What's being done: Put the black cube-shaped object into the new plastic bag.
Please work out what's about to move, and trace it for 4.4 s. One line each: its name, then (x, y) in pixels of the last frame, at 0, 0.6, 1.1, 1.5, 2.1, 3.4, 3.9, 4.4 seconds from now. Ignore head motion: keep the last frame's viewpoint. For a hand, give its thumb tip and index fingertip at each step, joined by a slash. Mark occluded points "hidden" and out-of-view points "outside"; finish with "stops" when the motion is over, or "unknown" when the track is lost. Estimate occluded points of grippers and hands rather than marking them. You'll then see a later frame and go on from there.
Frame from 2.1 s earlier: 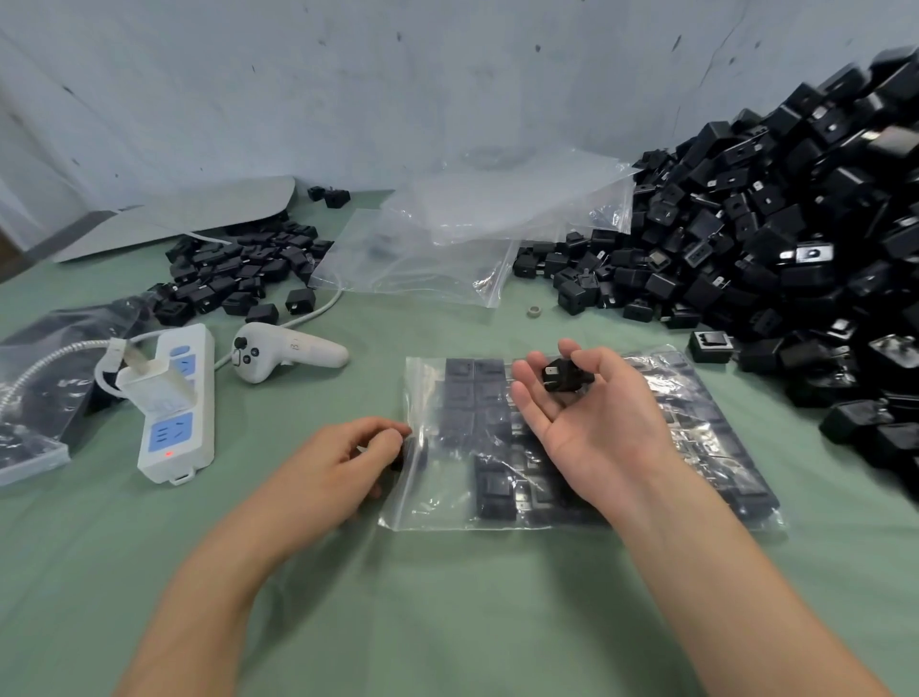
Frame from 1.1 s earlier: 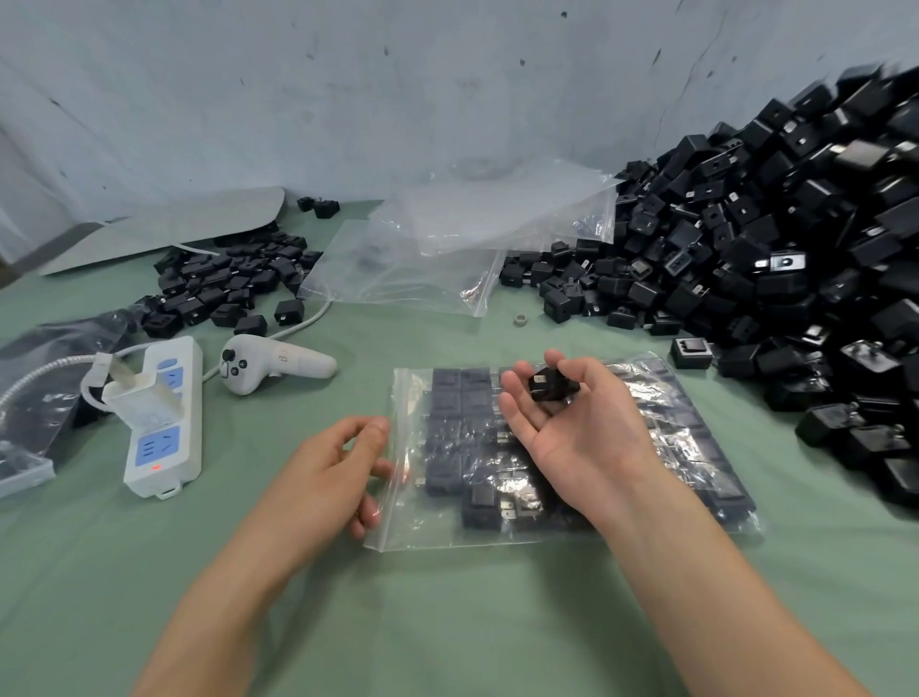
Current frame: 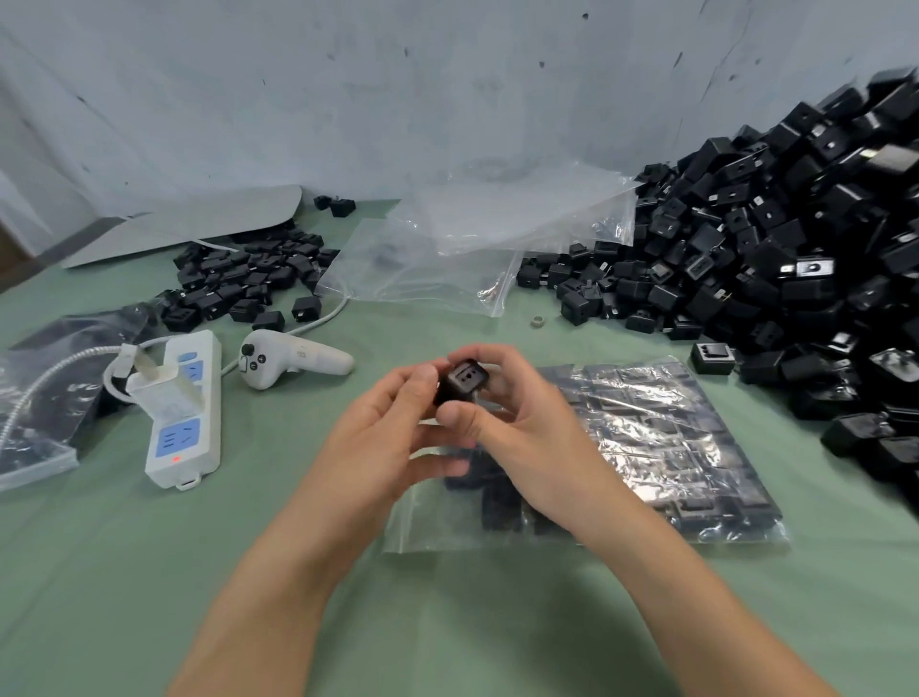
black cube charger: (462, 381) (373, 467) (399, 491) (434, 501) (446, 510) (460, 502) (460, 502) hidden
left hand: (438, 373)/(466, 374) (379, 455)/(359, 448) (406, 483)/(399, 486) (441, 491)/(422, 496) (437, 491)/(439, 487) (423, 468)/(421, 476) (433, 462)/(432, 466) (713, 367)/(693, 313)
right hand: (435, 405)/(445, 359) (501, 407)/(484, 356) (500, 422)/(480, 385) (487, 422)/(463, 400) (452, 463)/(434, 437) (510, 416)/(485, 401) (529, 403)/(504, 385) (795, 381)/(790, 358)

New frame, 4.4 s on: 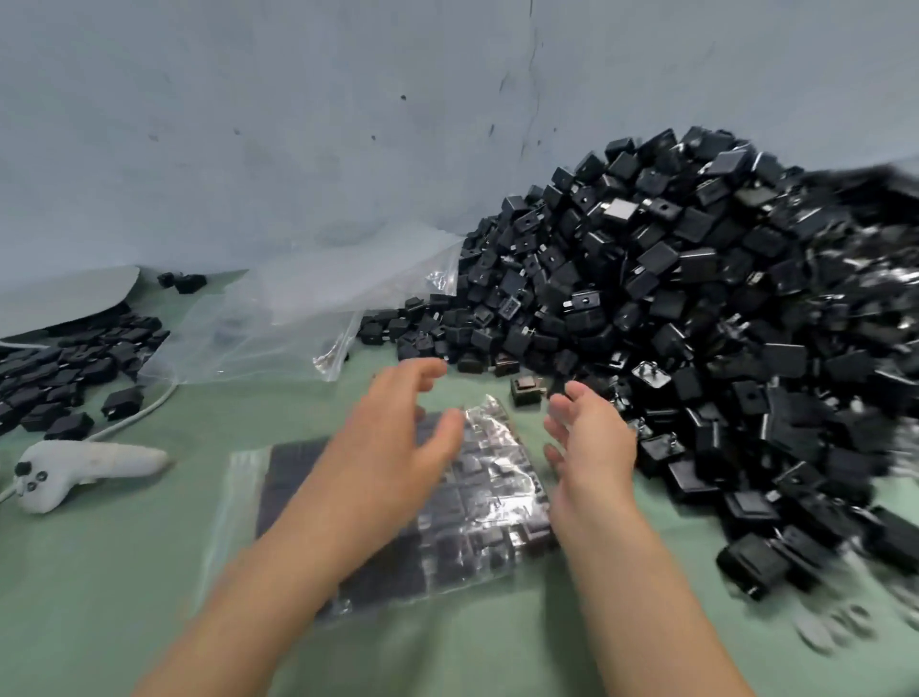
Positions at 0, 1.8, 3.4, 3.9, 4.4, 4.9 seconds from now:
handful of black chargers: hidden (473, 312) (364, 441) (417, 429) stops
black cube charger: hidden hidden (149, 423) (187, 512) (206, 480) (229, 502)
left hand: (467, 410)/(455, 361) (465, 273)/(510, 281) (172, 414)/(191, 425) (200, 523)/(216, 488) (200, 510)/(228, 475) (221, 513)/(226, 484)
right hand: (571, 403)/(560, 383) (578, 369)/(564, 350) (358, 382)/(356, 383) (403, 381)/(399, 381) (402, 379)/(399, 382) (406, 378)/(406, 380)

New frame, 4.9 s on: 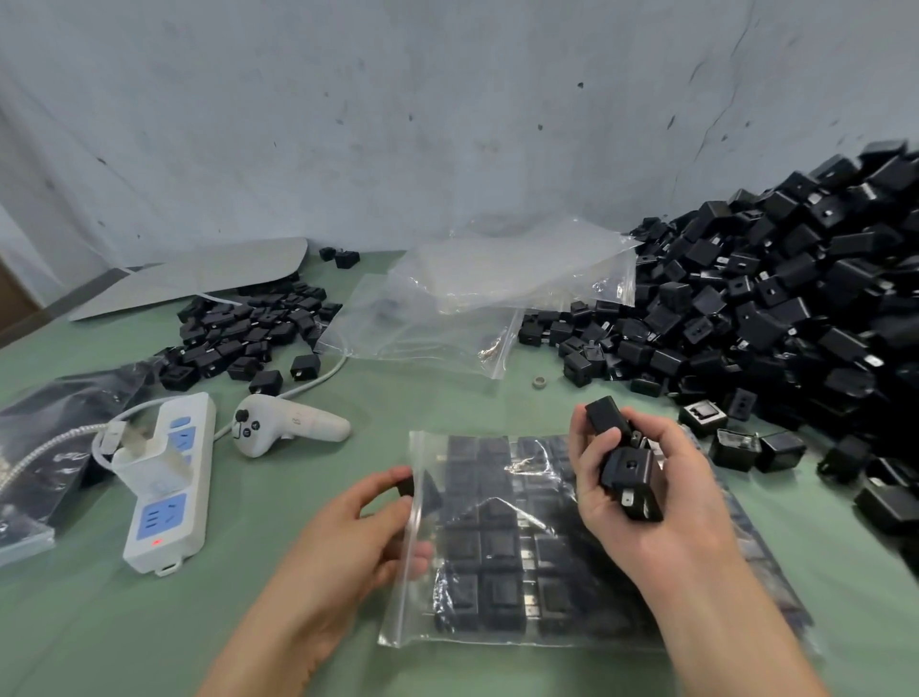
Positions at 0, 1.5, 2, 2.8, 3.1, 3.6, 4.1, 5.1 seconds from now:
handful of black chargers: (626, 461) (581, 481) (641, 455) (637, 459) (638, 461) (634, 463) (604, 445) (610, 443)
black cube charger: (606, 417) (553, 427) (383, 482) (415, 497) (453, 503) hidden hidden hidden
black cube charger: hidden hidden (647, 476) (642, 480) (643, 481) (638, 485) (615, 490) (404, 486)
left hand: (410, 501)/(413, 473) (567, 421)/(550, 401) (392, 505)/(387, 467) (401, 471)/(430, 469) (434, 461)/(448, 485) (453, 468)/(418, 428) (624, 488)/(592, 485) (387, 447)/(398, 496)
right hand: (626, 404)/(608, 401) (567, 418)/(532, 414) (648, 398)/(639, 399) (646, 403)/(636, 397) (643, 403)/(636, 399) (639, 403)/(630, 404) (609, 395)/(602, 383) (619, 401)/(611, 394)

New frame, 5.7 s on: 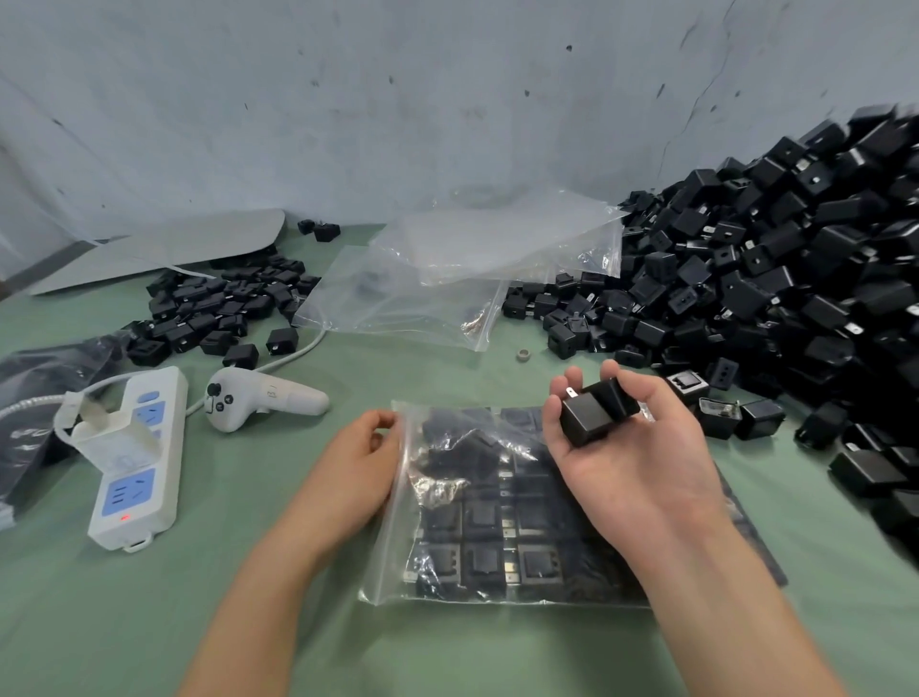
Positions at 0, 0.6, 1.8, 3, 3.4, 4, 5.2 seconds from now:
handful of black chargers: (597, 410) (542, 470) (605, 494) hidden hidden hidden hidden
black cube charger: (615, 400) (545, 443) (584, 464) (470, 393) (374, 448) (389, 461) (343, 434)
black cube charger: (583, 417) (541, 490) (621, 516) (511, 467) (569, 459) (547, 456) hidden
left hand: (405, 419)/(415, 424) (441, 414)/(434, 377) (430, 439)/(429, 410) (448, 386)/(437, 360) (364, 430)/(385, 450) (391, 440)/(406, 466) (365, 428)/(354, 415)
right hand: (608, 366)/(598, 360) (532, 423)/(509, 414) (561, 445)/(538, 447) (499, 344)/(450, 363) (529, 469)/(516, 416) (526, 474)/(521, 429) (545, 422)/(536, 384)

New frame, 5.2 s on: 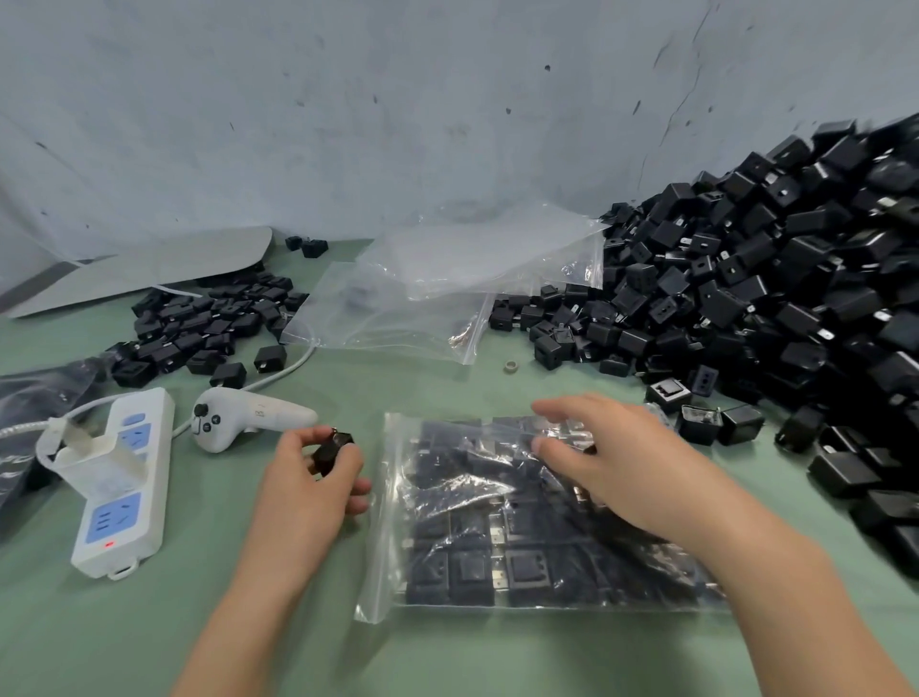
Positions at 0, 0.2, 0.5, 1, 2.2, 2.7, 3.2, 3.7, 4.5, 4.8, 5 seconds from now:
black cube charger: (332, 451) (350, 464) (373, 454) (391, 447) (434, 452) hidden hidden hidden hidden hidden hidden
black cube charger: hidden hidden hidden hidden hidden hidden (573, 380) (351, 425) (423, 450) (443, 447) hidden
left hand: (354, 445)/(342, 432) (374, 474)/(375, 440) (386, 468)/(389, 430) (414, 470)/(392, 417) (404, 478)/(406, 430) (420, 448)/(411, 420) (357, 414)/(371, 397) (368, 446)/(353, 409) (410, 443)/(411, 430) (395, 443)/(400, 426) (404, 440)/(410, 426)
right hand: (531, 434)/(522, 396) (565, 394)/(545, 380) (575, 388)/(553, 376) (534, 447)/(526, 417) (523, 441)/(517, 399) (605, 369)/(582, 361) (564, 367)/(554, 327) (493, 395)/(493, 328) (495, 469)/(524, 402) (493, 455)/(517, 402) (504, 448)/(517, 408)

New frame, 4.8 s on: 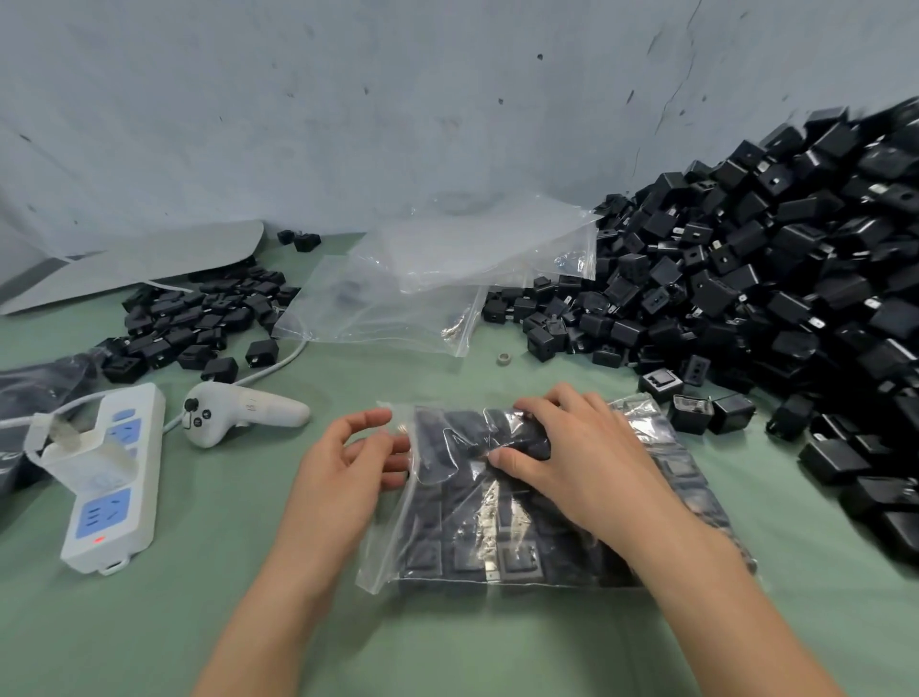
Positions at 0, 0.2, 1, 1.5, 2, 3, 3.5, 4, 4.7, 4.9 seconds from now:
handful of black chargers: hidden hidden hidden hidden hidden hidden (688, 329) (621, 399) (585, 431) (613, 421)
black cube charger: hidden hidden hidden hidden hidden hidden hidden hidden (333, 399) (301, 449)
left hand: (386, 435)/(391, 418) (395, 432)/(400, 418) (341, 414)/(353, 402) (732, 418)/(688, 342) (752, 405)/(689, 363) (782, 402)/(705, 362) (702, 269)/(716, 305) (681, 392)/(636, 341) (311, 354)/(335, 367) (314, 433)/(312, 421)
right hand: (484, 446)/(509, 393) (494, 438)/(508, 399) (555, 381)/(540, 355) (761, 431)/(731, 421) (787, 414)/(764, 404) unknown

